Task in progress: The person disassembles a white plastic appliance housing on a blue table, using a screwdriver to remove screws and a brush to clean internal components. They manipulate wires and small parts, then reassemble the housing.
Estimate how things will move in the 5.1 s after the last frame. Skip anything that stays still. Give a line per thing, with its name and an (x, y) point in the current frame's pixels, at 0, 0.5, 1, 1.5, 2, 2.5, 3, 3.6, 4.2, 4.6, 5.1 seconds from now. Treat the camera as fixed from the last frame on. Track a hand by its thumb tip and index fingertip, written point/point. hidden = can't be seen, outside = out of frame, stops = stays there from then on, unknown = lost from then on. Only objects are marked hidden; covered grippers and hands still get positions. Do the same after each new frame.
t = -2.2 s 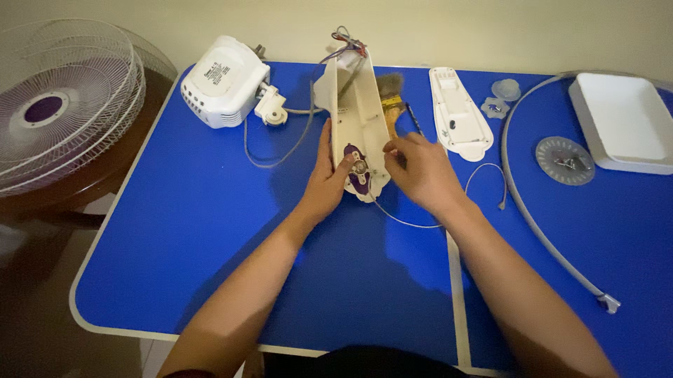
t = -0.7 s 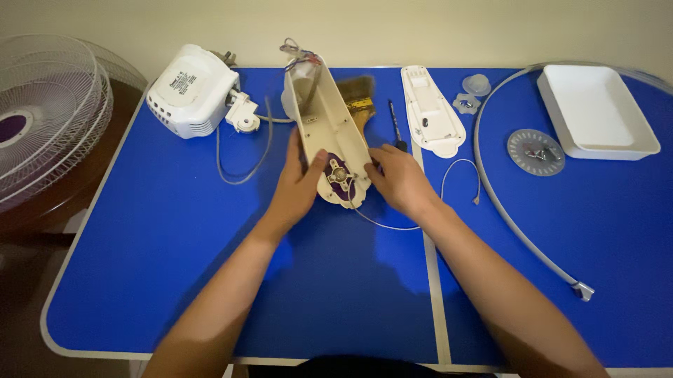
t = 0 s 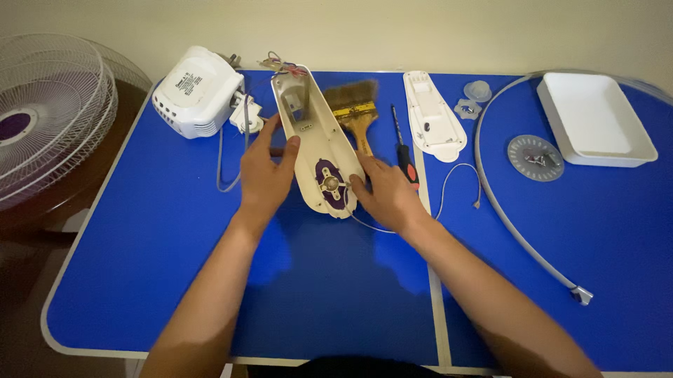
white plastic fan base housing: (316, 141) (316, 139) (318, 135) (317, 146) (320, 145) (320, 146) (310, 136) (305, 128) (301, 128) (298, 136) (309, 134)
rotary switch with coloured wires: (285, 71) (281, 72) (281, 72) (281, 72) (318, 145) (314, 148) (298, 146) (280, 117) (316, 179) (316, 184) (322, 186)
grey power cord: (224, 189) (234, 146) (255, 160) (247, 166) (212, 214) stops
left hand: (297, 140)/(281, 114) (242, 123)/(242, 114) (264, 147)/(272, 149) (222, 85)/(243, 89) (279, 82)/(284, 65) (324, 125)/(314, 122) (293, 118)/(295, 131) (274, 92)/(275, 91) (312, 166)/(306, 163) (317, 169)/(318, 165) (328, 164)/(315, 145)
right hand: (354, 176)/(355, 154) (355, 169)/(359, 160) (358, 160)/(362, 146) (358, 168)/(359, 150) (358, 169)/(358, 152) (356, 168)/(357, 149) (353, 155)/(353, 136) (347, 150)/(350, 148) (345, 153)/(347, 136) (341, 155)/(344, 143) (347, 158)/(352, 151)

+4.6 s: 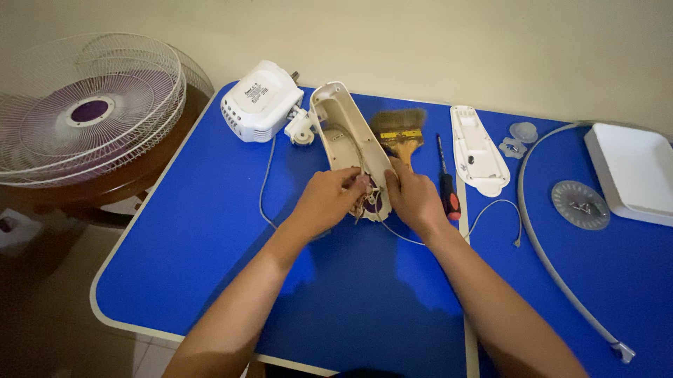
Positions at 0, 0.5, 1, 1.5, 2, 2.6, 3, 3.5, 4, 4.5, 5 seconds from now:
white plastic fan base housing: (349, 149) (363, 148) (369, 148) (363, 147) (357, 146) (352, 145) stops
rotary switch with coloured wires: (364, 195) (369, 198) (373, 197) (373, 189) (366, 185) (364, 183) stops
left hand: (367, 181)/(366, 177) (378, 177)/(365, 159) (369, 159)/(371, 151) (345, 170)/(337, 142) (337, 180)/(326, 138) (338, 187)/(337, 143) (341, 176)/(334, 142) (341, 177)/(333, 143) (343, 191)/(331, 142) (352, 193)/(334, 142) (350, 199)/(332, 143)
right hand: (388, 172)/(391, 160) (395, 174)/(399, 169) (386, 189)/(382, 196) (392, 186)/(385, 188) (383, 185)/(378, 184) (377, 182)/(375, 177) (374, 182)/(374, 179) stops

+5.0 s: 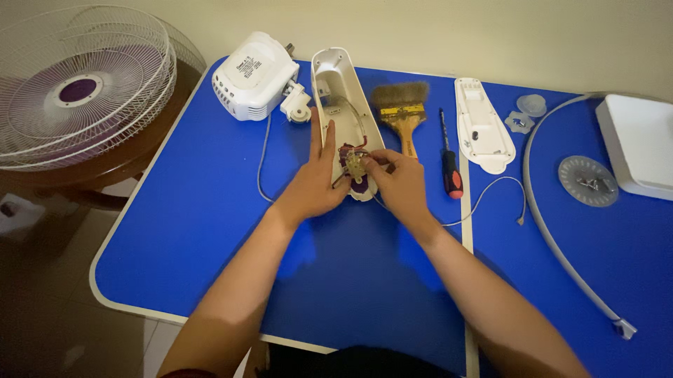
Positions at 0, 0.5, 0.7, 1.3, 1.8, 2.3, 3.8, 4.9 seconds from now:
left hand: (346, 181)/(327, 122) (345, 185)/(328, 122) (350, 184)/(328, 121) (355, 181)/(330, 122) (353, 181)/(344, 131) (354, 180)/(347, 139) (355, 175)/(341, 138) (357, 174)/(349, 143)
right hand: (366, 160)/(370, 156) (366, 160)/(370, 157) (366, 160)/(368, 157) (365, 160)/(370, 156) (363, 164)/(364, 152) (367, 160)/(370, 152) (363, 178)/(364, 144) (366, 171)/(366, 144)

